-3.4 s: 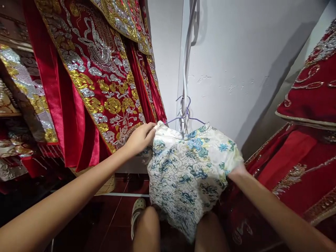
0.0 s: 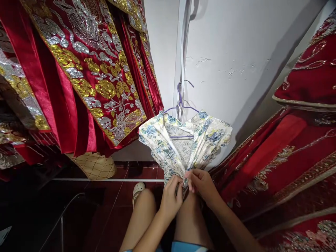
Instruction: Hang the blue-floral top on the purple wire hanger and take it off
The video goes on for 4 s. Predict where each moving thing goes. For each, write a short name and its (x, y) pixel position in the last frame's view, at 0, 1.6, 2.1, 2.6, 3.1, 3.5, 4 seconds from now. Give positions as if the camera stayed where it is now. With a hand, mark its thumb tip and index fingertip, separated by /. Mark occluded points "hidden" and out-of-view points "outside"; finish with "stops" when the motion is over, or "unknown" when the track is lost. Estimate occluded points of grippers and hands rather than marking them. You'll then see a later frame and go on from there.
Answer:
blue-floral white top: (184, 147) (178, 150) (188, 170) (191, 203) (172, 202) (171, 175) (170, 163)
left hand: (181, 184)/(183, 188) (138, 140)/(139, 137) (171, 152)/(172, 156) (196, 173)/(202, 172) (156, 193)/(146, 194) (131, 167)/(135, 170) (136, 142)/(141, 142)
right hand: (185, 174)/(186, 180) (185, 156)/(186, 163) (191, 179)/(195, 191) unknown

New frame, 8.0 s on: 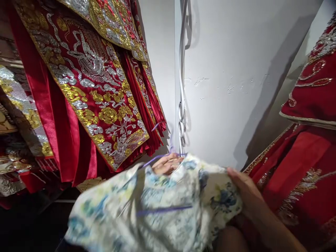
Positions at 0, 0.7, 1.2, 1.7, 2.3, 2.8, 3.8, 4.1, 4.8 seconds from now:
blue-floral white top: (158, 210) (187, 181) (175, 173) (174, 170) (181, 166) (189, 163) (182, 161) (185, 166) (189, 165)
right hand: (225, 168)/(224, 177) (242, 156)/(238, 152) (191, 205)/(191, 217) (200, 205)/(198, 210) (195, 211)/(200, 227) (187, 212)/(188, 221) (188, 150)/(188, 153) (192, 147)/(193, 150) (193, 190)/(198, 198)

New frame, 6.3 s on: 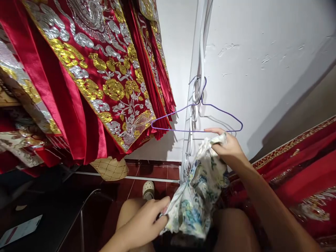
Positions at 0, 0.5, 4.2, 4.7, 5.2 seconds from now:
blue-floral white top: (198, 193) (179, 182) (189, 159) (186, 150) (200, 156)
left hand: (164, 219)/(164, 220) (160, 182)/(158, 187) (182, 182)/(181, 175) (186, 193)/(184, 187) (200, 195)/(202, 200)
right hand: (211, 145)/(206, 133) (210, 137)/(213, 144) (201, 181)/(203, 195) (199, 192)/(195, 206) (205, 128)/(201, 135)

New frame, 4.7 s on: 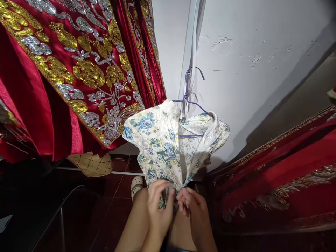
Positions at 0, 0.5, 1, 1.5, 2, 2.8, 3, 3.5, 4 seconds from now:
blue-floral white top: (173, 147) (186, 153) (187, 159) (177, 149) (197, 175) (179, 181) (171, 178) (177, 166) (178, 162)
purple wire hanger: (188, 106) (188, 106) (188, 106) (188, 106) (188, 106) (188, 106) (188, 106) (203, 119) (197, 116)
left hand: (170, 190)/(169, 184) (184, 191)/(186, 196) (189, 125)/(195, 123) (133, 129)/(132, 129) (171, 163)/(175, 167) (159, 177)/(149, 182) (147, 167)/(140, 168) (150, 131)/(155, 129) (157, 124)/(163, 119)
right hand: (182, 188)/(178, 202) (191, 124)/(187, 132) (193, 123)/(189, 134) (185, 161)/(185, 173) (205, 193)/(206, 204) (200, 138)/(203, 139) (187, 128)/(185, 129) (202, 140)/(209, 148) (209, 143)/(212, 126)

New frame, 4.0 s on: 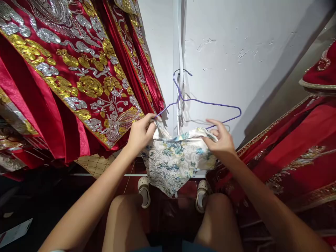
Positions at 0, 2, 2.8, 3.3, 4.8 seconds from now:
blue-floral white top: (176, 157) hidden (177, 151) (181, 155) (183, 145)
purple wire hanger: (189, 113) hidden (183, 103) stops
right hand: (203, 137)/(205, 121) (186, 157)/(181, 152) (251, 121)/(243, 121) unknown

